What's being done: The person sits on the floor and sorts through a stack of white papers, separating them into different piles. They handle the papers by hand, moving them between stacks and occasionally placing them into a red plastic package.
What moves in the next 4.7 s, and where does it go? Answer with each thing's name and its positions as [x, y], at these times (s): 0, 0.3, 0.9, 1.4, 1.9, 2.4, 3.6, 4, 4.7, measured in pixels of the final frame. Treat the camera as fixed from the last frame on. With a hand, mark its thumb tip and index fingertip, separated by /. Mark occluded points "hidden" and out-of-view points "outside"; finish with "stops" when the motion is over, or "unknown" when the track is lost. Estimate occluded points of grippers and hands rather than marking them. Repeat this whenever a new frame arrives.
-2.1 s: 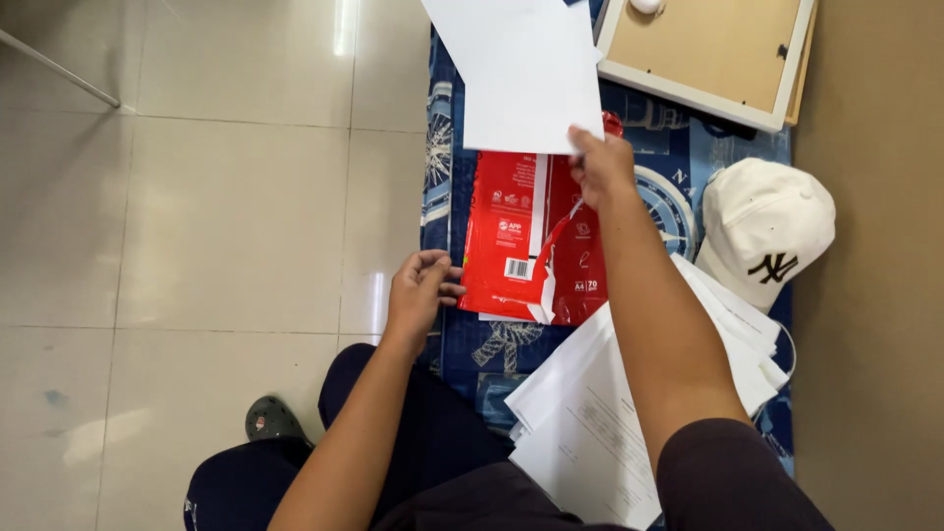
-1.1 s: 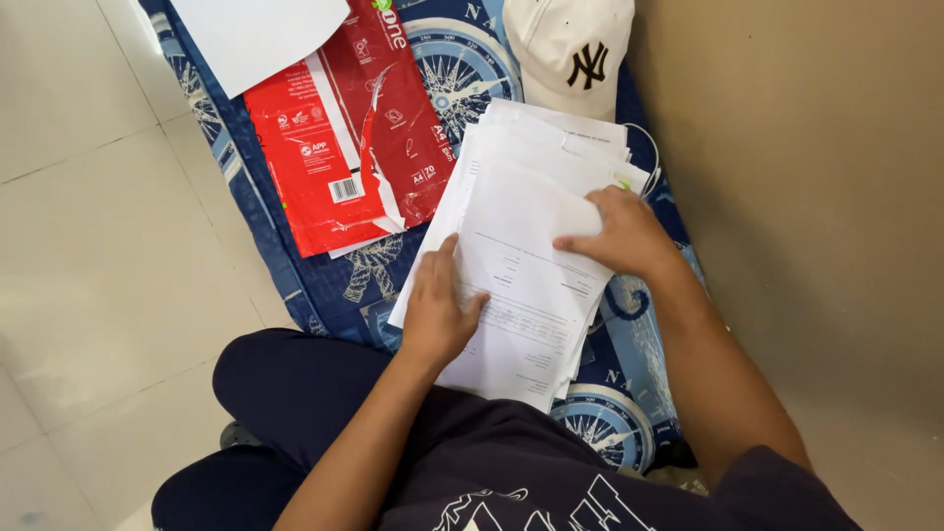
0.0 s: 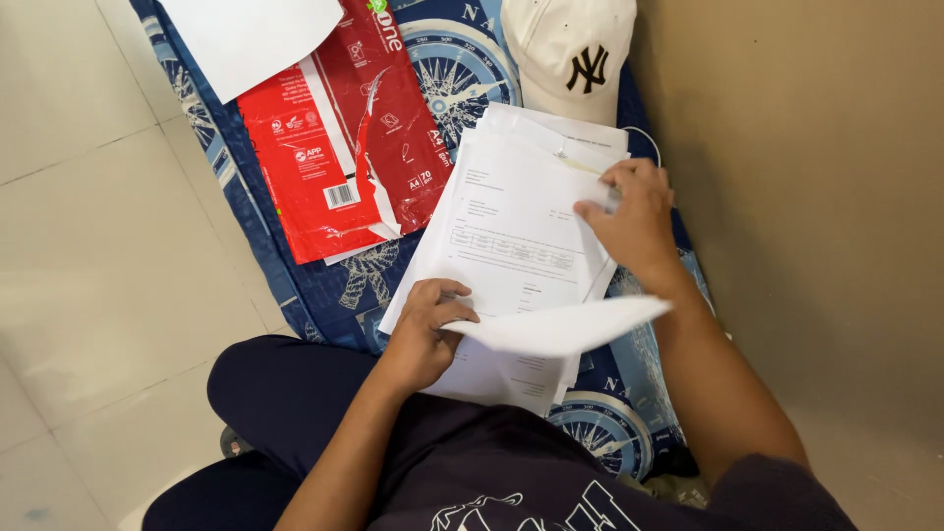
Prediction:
bunch of white printed forms: [546, 327] [543, 339] [529, 282] [523, 275] [532, 272] [527, 365] [559, 289] [576, 325] [523, 272]
left hand: [460, 334]/[471, 322] [462, 325]/[464, 299] [461, 318]/[426, 253] [455, 281]/[453, 272] [458, 295]/[445, 275] [452, 372]/[459, 323] [445, 329]/[456, 269] [492, 368]/[523, 315] [432, 322]/[422, 261]
right hand: [575, 216]/[600, 188] [607, 319]/[609, 301] [586, 227]/[588, 194] [567, 220]/[582, 201] [588, 212]/[580, 208] [593, 378]/[561, 361] [544, 249]/[522, 230] [560, 250]/[547, 237] [566, 256]/[533, 228]

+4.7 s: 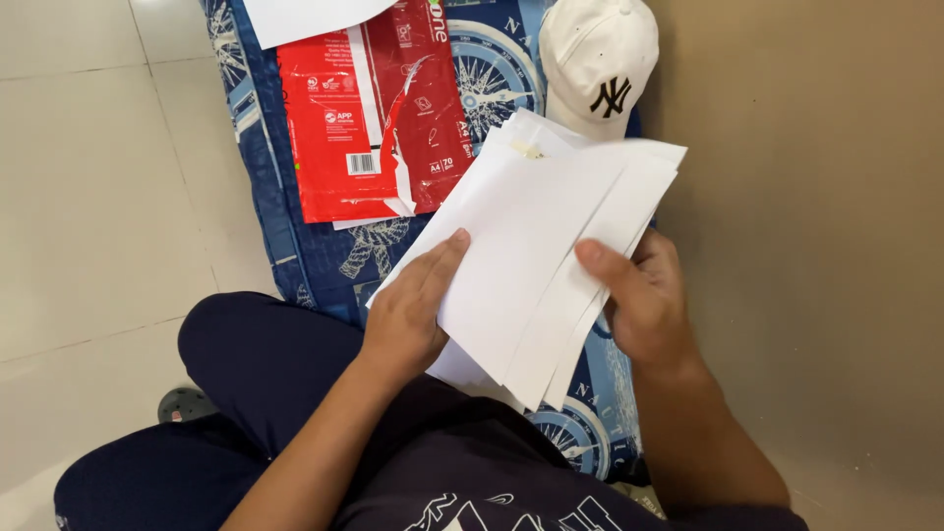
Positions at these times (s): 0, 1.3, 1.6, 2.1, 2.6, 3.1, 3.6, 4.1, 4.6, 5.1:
red plastic paper package: [375, 115] [375, 115] [375, 115] [375, 115] [375, 115] [375, 115] [375, 115] [375, 115] [368, 106] [361, 91]
bunch of white printed forms: [543, 265] [673, 199] [439, 252] [424, 291] [535, 198] [617, 263] [549, 214] [527, 248] [521, 264] [435, 222]
left hand: [454, 298]/[463, 234] [475, 404]/[508, 344] [287, 257]/[339, 219] [372, 260]/[374, 238] [449, 245]/[463, 227] [472, 304]/[500, 263] [442, 251]/[432, 224] [389, 217]/[369, 183] [307, 169]/[309, 169] [316, 179]/[294, 176]
right hand: [616, 242]/[581, 217] [787, 195]/[780, 165] [545, 280]/[540, 279] [471, 261]/[471, 228] [579, 234]/[583, 192] [572, 273]/[575, 244] [579, 237]/[578, 227] [562, 257]/[567, 250] [550, 260]/[548, 256] [465, 214]/[464, 216]

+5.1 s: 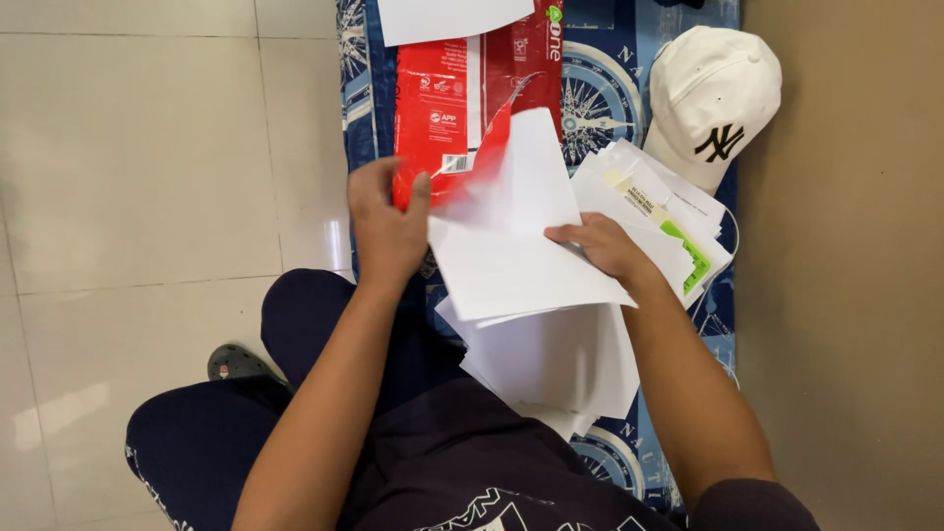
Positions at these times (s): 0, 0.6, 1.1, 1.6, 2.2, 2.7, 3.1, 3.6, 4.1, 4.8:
red plastic paper package: [476, 100] [473, 116] [462, 112] [454, 113] [449, 107] [448, 104] [459, 97] [478, 111] [486, 138] [486, 138]
bunch of white printed forms: [516, 236] [461, 296] [410, 302] [410, 300] [474, 206] [470, 185] [492, 162] hidden hidden hidden
bunch of blank-sided white sheets: [568, 339] [568, 339] [568, 339] [568, 339] [568, 339] [568, 339] [568, 339] [555, 294] [563, 307] [597, 391]
left hand: [423, 181]/[402, 175] [401, 308]/[396, 290] [334, 305]/[347, 287] [327, 302]/[345, 282] [399, 192]/[403, 182] [429, 210]/[434, 204] [419, 169]/[418, 156] [408, 180]/[407, 161] [470, 275]/[459, 252] [510, 370]/[560, 356]
right hand: [550, 234]/[545, 234] [522, 286]/[502, 269] [490, 224]/[495, 181] [538, 189]/[544, 192] [537, 204]/[547, 206] [532, 201]/[544, 202] [520, 207]/[529, 196] [583, 260]/[621, 216] [619, 288]/[655, 245] [714, 340]/[689, 327]

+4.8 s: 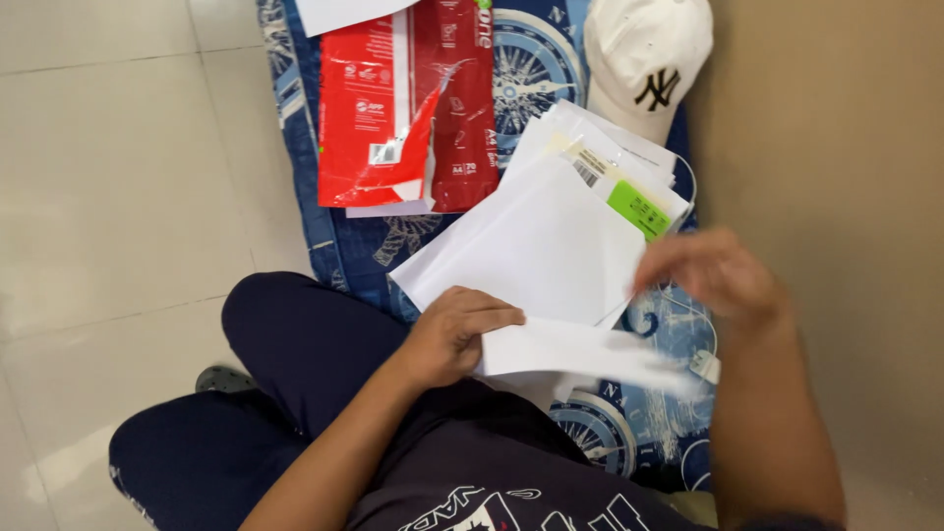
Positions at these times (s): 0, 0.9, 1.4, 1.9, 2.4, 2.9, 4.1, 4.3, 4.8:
bunch of blank-sided white sheets: [568, 351] [527, 326] [573, 320] [483, 248] [506, 236] [511, 245] [575, 253] [569, 259] [601, 321]
left hand: [474, 340]/[519, 319] [481, 349]/[497, 327] [476, 327]/[470, 305] [429, 265]/[430, 246] [448, 283]/[450, 257] [459, 283]/[460, 262] [491, 317]/[497, 297] [498, 306]/[506, 295] [536, 353]/[537, 303]
right hand: [663, 280]/[638, 271] [585, 321]/[565, 310] [675, 253]/[652, 245] [549, 251]/[547, 229] [576, 248]/[576, 229] [561, 280]/[555, 266] [594, 283]/[604, 243] [595, 281]/[610, 242] [629, 350]/[618, 290]

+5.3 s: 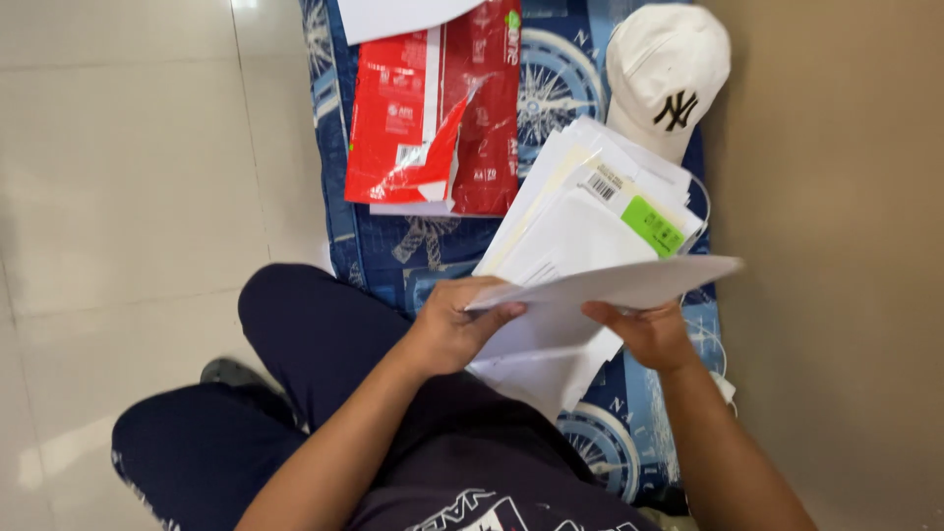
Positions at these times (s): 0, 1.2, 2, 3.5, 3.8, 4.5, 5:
bunch of blank-sided white sheets: [590, 295] outside [376, 4] stops
bunch of creased white papers with text: [558, 251] [558, 251] [558, 274] [651, 289] [644, 274] [441, 309] [397, 353]
left hand: [520, 311]/[525, 298] [341, 203]/[335, 181] [514, 299]/[506, 261] [537, 303]/[541, 283] [545, 300]/[553, 280] [413, 330]/[421, 311] [371, 359]/[386, 344]
right hand: [591, 309]/[596, 286] outside [627, 252]/[633, 248] [619, 308]/[645, 249] [621, 291]/[637, 263] [576, 234]/[567, 235] [461, 191]/[476, 185]

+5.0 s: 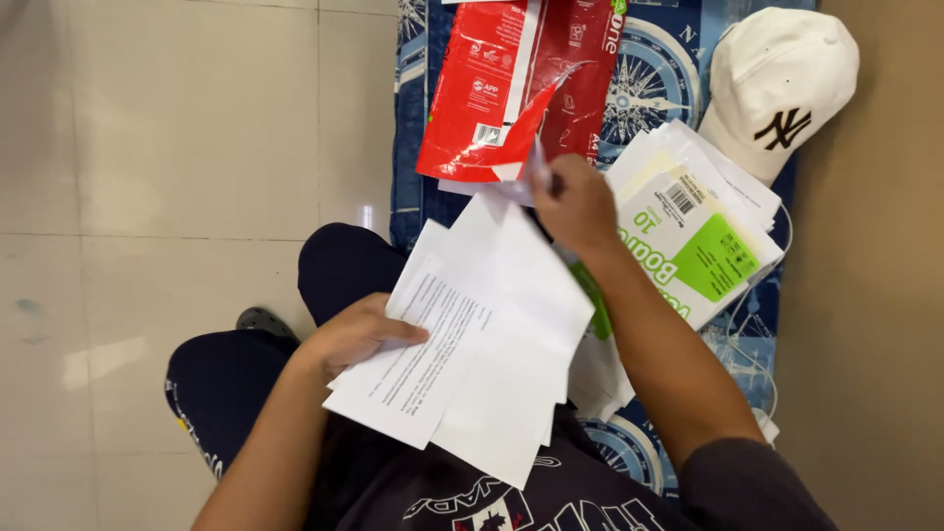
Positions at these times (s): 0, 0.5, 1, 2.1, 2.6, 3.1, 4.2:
red plastic paper package: [516, 89] [514, 76] [507, 81] [506, 78] [499, 67] [501, 69] [492, 69]
bunch of creased white papers with text: [465, 336] [522, 243] [519, 256] [508, 224] [472, 215] [448, 225] [426, 226]
left hand: [419, 335]/[433, 323] [472, 257]/[482, 249] [471, 265]/[482, 264] [467, 193]/[466, 187] [429, 179]/[427, 170] [411, 197]/[414, 184] [391, 210]/[394, 199]
right hand: [535, 180]/[551, 176] [629, 169]/[646, 188] [609, 170]/[640, 132] [585, 141]/[624, 103] [591, 167]/[623, 130] [600, 145]/[611, 92] [537, 157]/[549, 151]

